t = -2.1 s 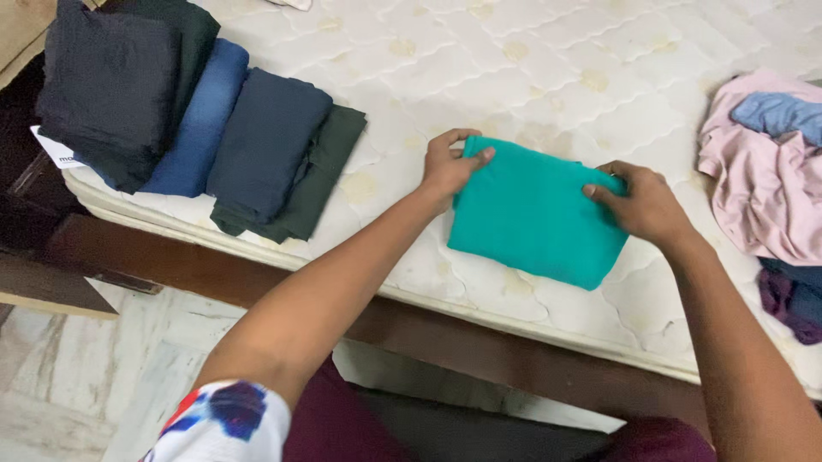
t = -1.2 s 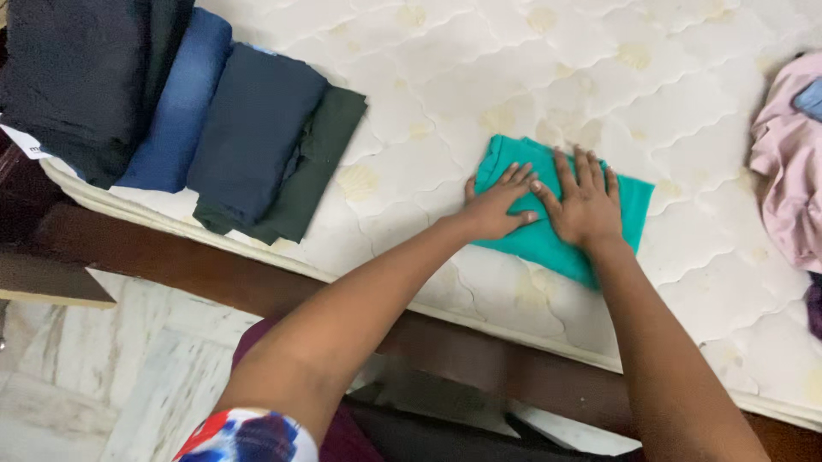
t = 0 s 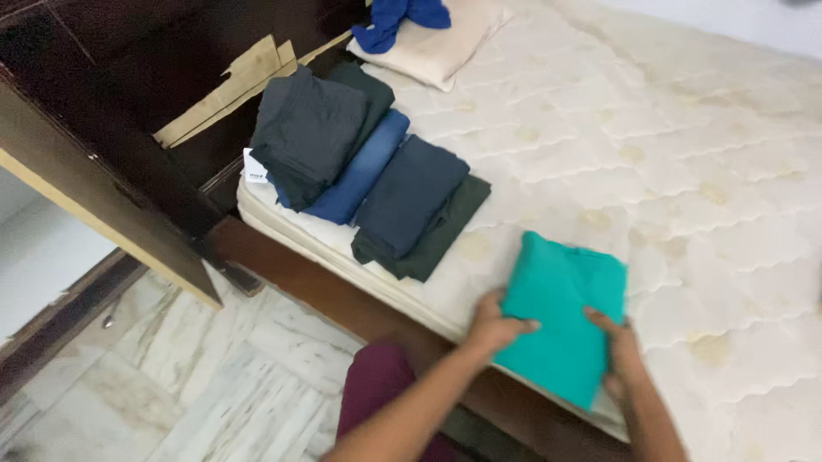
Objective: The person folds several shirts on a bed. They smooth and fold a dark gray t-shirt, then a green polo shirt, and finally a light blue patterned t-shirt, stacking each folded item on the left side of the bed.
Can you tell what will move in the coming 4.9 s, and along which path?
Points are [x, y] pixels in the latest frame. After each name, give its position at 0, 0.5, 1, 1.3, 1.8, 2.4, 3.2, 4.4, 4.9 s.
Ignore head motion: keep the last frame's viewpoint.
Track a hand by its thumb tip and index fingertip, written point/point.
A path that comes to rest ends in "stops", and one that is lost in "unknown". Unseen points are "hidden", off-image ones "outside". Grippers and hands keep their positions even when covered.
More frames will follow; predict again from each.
folded teal green shirt: [563, 317] [411, 179] [424, 179] [430, 182] [411, 191] stops
light blue patterned t-shirt: outside outside outside outside outside outside outside [773, 392] [596, 340]
left hand: [535, 325]/[501, 292] [409, 180]/[387, 130] [428, 217]/[413, 170] [428, 219]/[414, 172] [534, 277]/[541, 239] [612, 339]/[680, 293] [618, 349]/[698, 298] [737, 299]/[747, 305] [645, 229]/[652, 220]
right hand: [581, 307]/[593, 306] [421, 183]/[458, 180] [438, 189]/[473, 183] [441, 202]/[474, 191] [588, 300]/[592, 297] outside outside [809, 353]/[796, 335] [651, 346]/[624, 337]

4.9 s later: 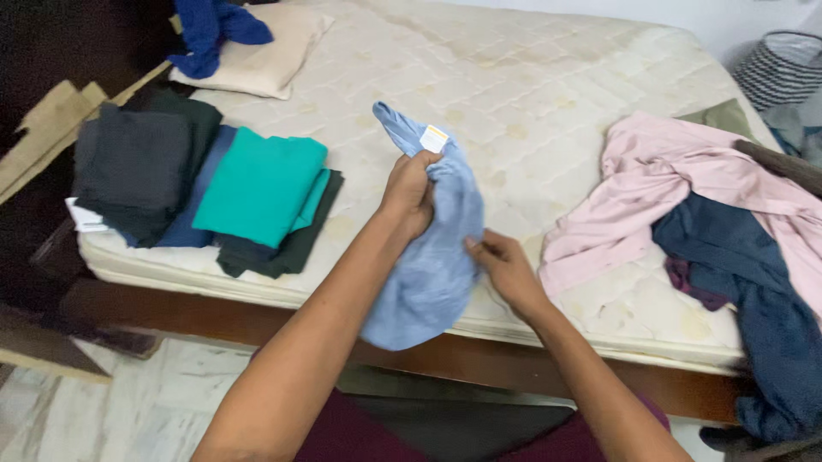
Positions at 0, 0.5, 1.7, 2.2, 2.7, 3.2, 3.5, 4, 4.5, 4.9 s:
light blue patterned t-shirt: [430, 250] [433, 236] [459, 279] [496, 247] [505, 224] [465, 249] [455, 250] [509, 274] [479, 239] [479, 239]
left hand: [439, 156]/[445, 148] [416, 170]/[422, 164] [504, 219]/[495, 206] [431, 196]/[439, 183] [465, 138]/[470, 131] [452, 110]/[449, 98] [407, 183]/[391, 159] [382, 162]/[374, 142] [414, 239]/[388, 210] [403, 267]/[383, 250]
right hand: [469, 242]/[458, 244] [528, 259]/[527, 233] [498, 203]/[498, 191] [556, 172]/[567, 170] [596, 198]/[617, 161] [521, 238]/[528, 206] [624, 247]/[606, 227] [668, 210]/[672, 194] [525, 245]/[538, 224] [532, 293]/[549, 254]

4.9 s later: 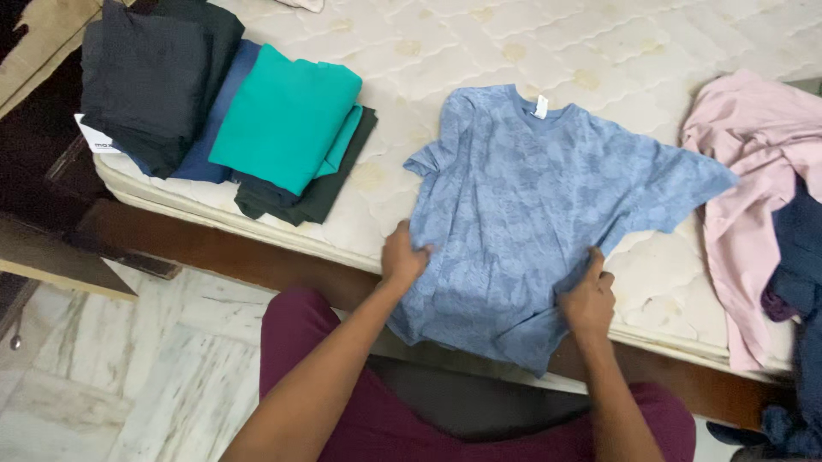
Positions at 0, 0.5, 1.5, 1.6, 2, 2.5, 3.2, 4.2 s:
light blue patterned t-shirt: [520, 221] [509, 236] [525, 231] [527, 232] [519, 231] [520, 231] [516, 238] [517, 225]
left hand: [432, 247]/[412, 225] [379, 253]/[367, 242] [388, 100]/[380, 103] [403, 108]/[383, 106] [421, 139]/[395, 137] [414, 128]/[397, 108] [391, 239]/[385, 234] [377, 258]/[362, 252]
right hand: [572, 288]/[600, 249] [651, 342]/[668, 314] [598, 289]/[631, 258] [599, 290]/[632, 256] [595, 286]/[627, 252] [596, 286]/[628, 254] [630, 307]/[647, 274] [636, 331]/[652, 312]

